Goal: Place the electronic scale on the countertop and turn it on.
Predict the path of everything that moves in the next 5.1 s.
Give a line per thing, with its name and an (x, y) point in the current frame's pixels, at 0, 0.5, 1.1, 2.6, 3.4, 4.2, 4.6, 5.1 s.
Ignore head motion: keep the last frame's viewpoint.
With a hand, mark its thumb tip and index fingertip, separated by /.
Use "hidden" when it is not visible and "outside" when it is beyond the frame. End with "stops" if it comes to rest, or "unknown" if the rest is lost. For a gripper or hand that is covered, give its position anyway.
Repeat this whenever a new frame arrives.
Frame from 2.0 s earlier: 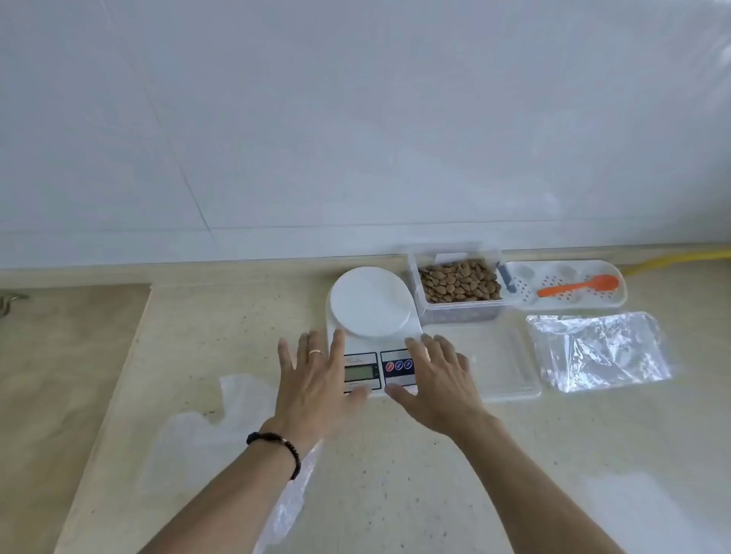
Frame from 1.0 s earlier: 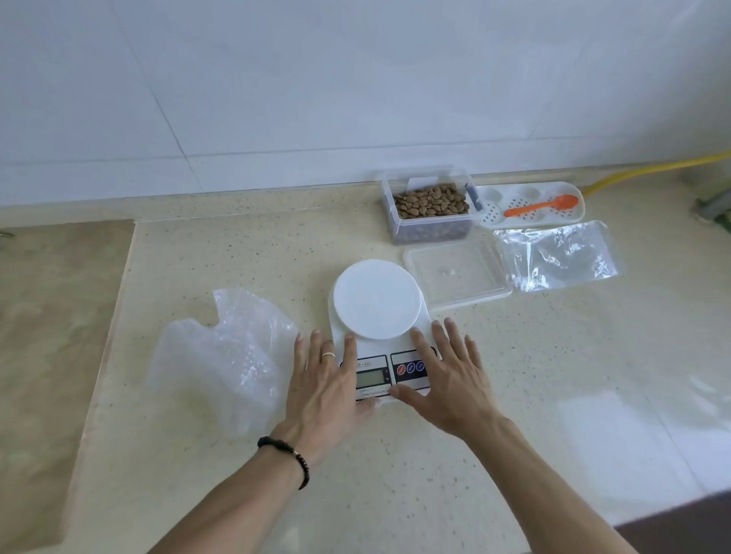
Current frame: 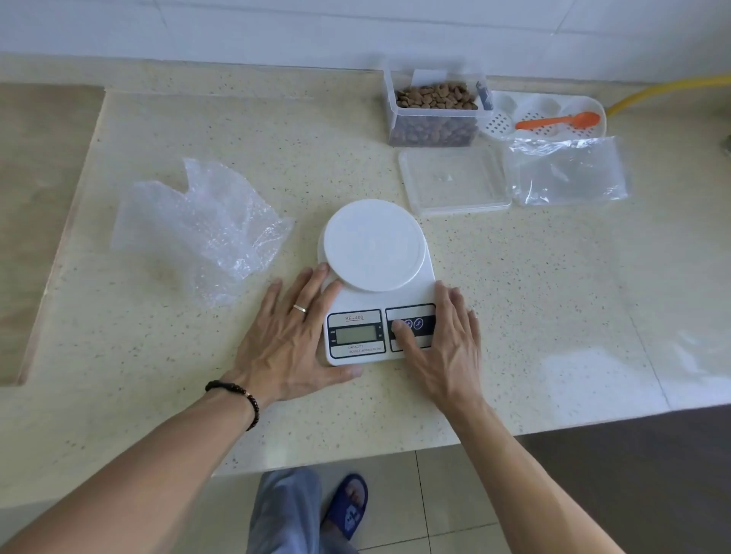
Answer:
clear plastic zip bag: (567, 171) (567, 171) (567, 171) (567, 171) (567, 171) (564, 171) (570, 165) (397, 226)
left hand: (364, 369)/(335, 278) (362, 369)/(333, 280) (362, 368)/(335, 282) (361, 369)/(334, 277) (450, 247)/(425, 201) (548, 194)/(538, 153) (540, 168)/(559, 137) (379, 235)/(366, 199)
right hand: (401, 319)/(442, 279) (406, 352)/(443, 290) (405, 351)/(441, 290) (417, 365)/(424, 321) (530, 249)/(530, 226) (588, 210)/(589, 202) (622, 190)/(617, 162) (485, 236)/(463, 204)

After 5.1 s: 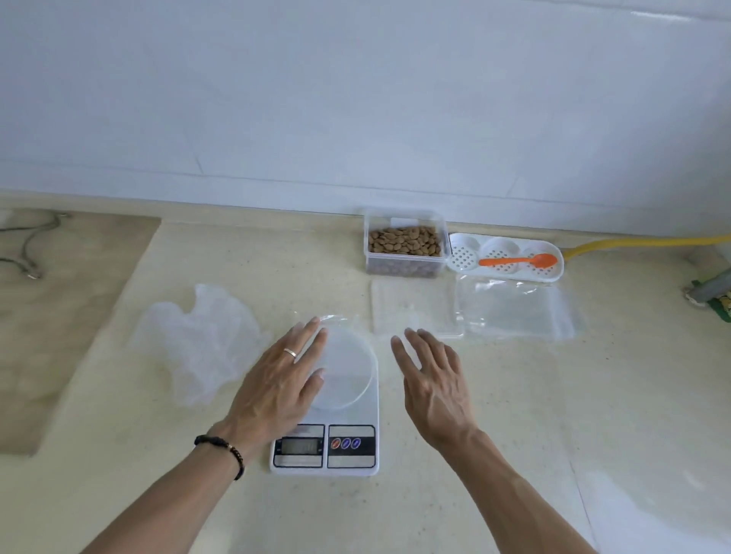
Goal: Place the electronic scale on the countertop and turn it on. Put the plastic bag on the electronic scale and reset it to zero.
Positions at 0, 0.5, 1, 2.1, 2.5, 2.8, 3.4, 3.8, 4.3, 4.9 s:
clear plastic zip bag: (348, 352) (331, 362) (329, 353) stops
orange plastic spoon: (520, 260) (520, 260) (520, 260) (520, 260) (520, 260) (520, 260) (520, 260) (501, 262) (507, 242) (460, 233)
left hand: (319, 368)/(319, 333) (298, 396)/(288, 344) (294, 482)/(276, 419) (298, 475)/(277, 409) (294, 479)/(270, 415) (310, 433)/(298, 376) (479, 303)/(464, 277) (506, 265)/(489, 240) (500, 236)/(499, 239) (438, 261)/(448, 264)
right hand: (418, 371)/(401, 341) (391, 405)/(371, 360) (375, 455)/(379, 422) (352, 476)/(362, 443) (356, 472)/(368, 435) (380, 426)/(394, 393) (514, 296)/(521, 284) (509, 263)/(507, 253) (508, 248)/(514, 244) (446, 238)/(443, 258)

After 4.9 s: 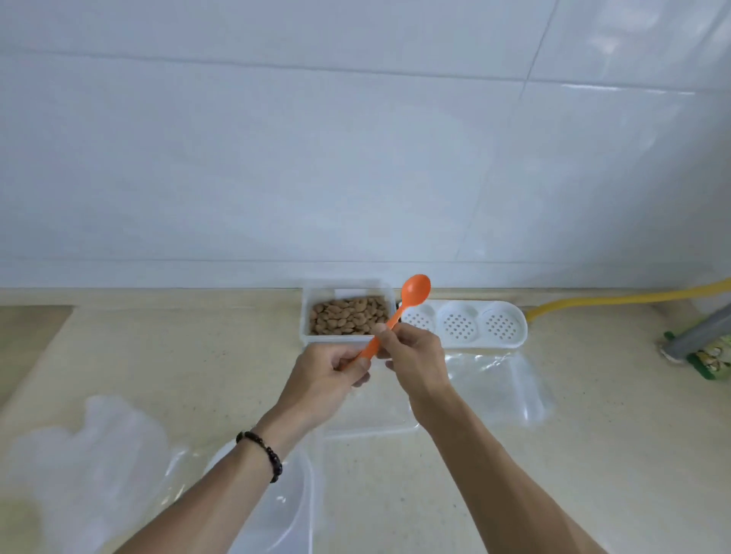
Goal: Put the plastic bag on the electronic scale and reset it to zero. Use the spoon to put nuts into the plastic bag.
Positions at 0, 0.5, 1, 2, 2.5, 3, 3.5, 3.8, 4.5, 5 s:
clear plastic zip bag: (257, 493) (257, 493) (258, 464) (285, 417) (290, 388) (305, 333) (305, 339) (310, 326) (320, 315) (318, 315)
orange plastic spoon: (394, 319) (298, 391) (341, 402) (303, 370) (329, 341) (376, 317) (374, 319) (389, 321) (350, 298) (372, 279)
left hand: (369, 355)/(380, 358) (176, 448)/(178, 420) (199, 430)/(199, 411) (283, 461)/(272, 364) (296, 426)/(277, 342) (312, 367)/(298, 302) (311, 365)/(298, 307) (316, 351)/(301, 297) (334, 336)/(309, 279) (330, 331)/(306, 278)
right hand: (378, 325)/(377, 349) (297, 416)/(301, 417) (319, 443)/(317, 446) (282, 417)/(285, 422) (306, 372)/(310, 382) (393, 324)/(392, 311) (393, 314)/(389, 313) (414, 322)/(417, 319) (372, 292)/(367, 293) (400, 278)/(396, 276)

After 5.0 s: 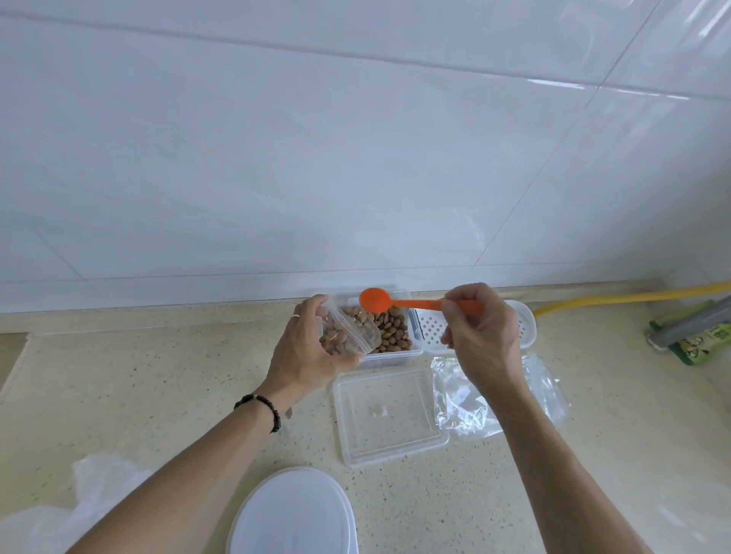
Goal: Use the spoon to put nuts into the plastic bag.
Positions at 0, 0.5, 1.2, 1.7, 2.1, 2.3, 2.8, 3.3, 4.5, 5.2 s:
clear plastic zip bag: (342, 335) (324, 338) (345, 329) (342, 328) (328, 336) (327, 335) (338, 327) (339, 327) (338, 325) (363, 340)
orange plastic spoon: (416, 304) (400, 341) (420, 311) (428, 299) (393, 340) (399, 341) (407, 306) (419, 297) (400, 312) (456, 344)
left hand: (362, 355)/(327, 295) (336, 361)/(316, 301) (364, 350)/(332, 291) (362, 350)/(324, 288) (344, 357)/(316, 294) (343, 361)/(315, 295) (353, 347)/(323, 287) (352, 344)/(320, 285) (353, 343)/(320, 285) (389, 365)/(349, 289)
right hand: (447, 302)/(446, 303) (421, 338)/(419, 335) (452, 310)/(451, 307) (455, 300)/(452, 299) (412, 334)/(406, 334) (424, 340)/(422, 335) (439, 305)/(436, 304) (447, 299)/(443, 300) (427, 311)/(424, 309) (488, 349)/(485, 349)

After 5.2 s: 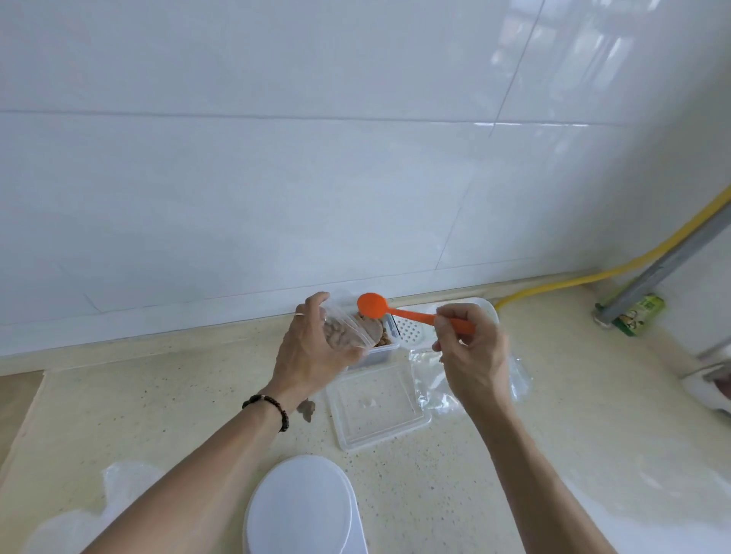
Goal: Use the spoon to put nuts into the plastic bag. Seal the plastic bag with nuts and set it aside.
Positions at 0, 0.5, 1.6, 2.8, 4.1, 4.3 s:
clear plastic zip bag: (345, 331) (417, 458) (328, 471) (304, 527) (347, 491) (345, 491)
orange plastic spoon: (412, 315) (482, 503) hidden (474, 528) stops
left hand: (367, 347)/(329, 291) (448, 502)/(428, 407) (314, 443)/(309, 457) outside/(248, 502) (366, 443)/(357, 412) (372, 423)/(367, 422)
right hand: (439, 318)/(434, 315) (511, 545)/(510, 536) (402, 441)/(393, 443) (325, 510)/(344, 448) (411, 500)/(425, 477) (405, 477)/(405, 475)

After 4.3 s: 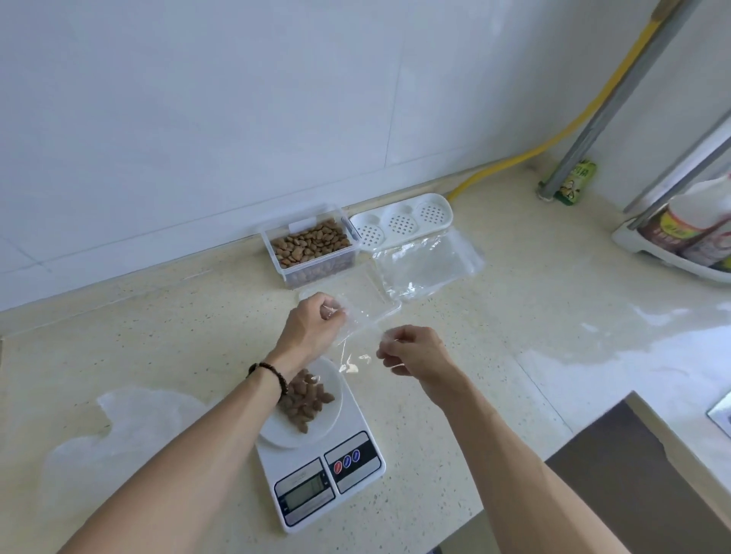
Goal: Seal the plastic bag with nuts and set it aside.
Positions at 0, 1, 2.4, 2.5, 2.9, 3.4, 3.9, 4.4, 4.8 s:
clear plastic zip bag: (331, 368) (335, 335) (392, 308) (396, 308) (480, 269) (577, 222) (587, 247) (578, 231) (582, 229)
left hand: (344, 308)/(340, 310) (320, 267)/(325, 281) (388, 259)/(382, 269) (402, 259)/(394, 268) (454, 229)/(458, 241) (516, 198)/(521, 208) (544, 259)/(536, 236) (554, 267)/(546, 243) (550, 265)/(541, 241)
right hand: (381, 344)/(381, 344) (378, 276)/(374, 299) (420, 259)/(416, 275) (409, 259)/(413, 277) (481, 239)/(485, 254) (553, 240)/(545, 249) (584, 270)/(581, 267) (568, 259)/(564, 246) (570, 254)/(567, 238)

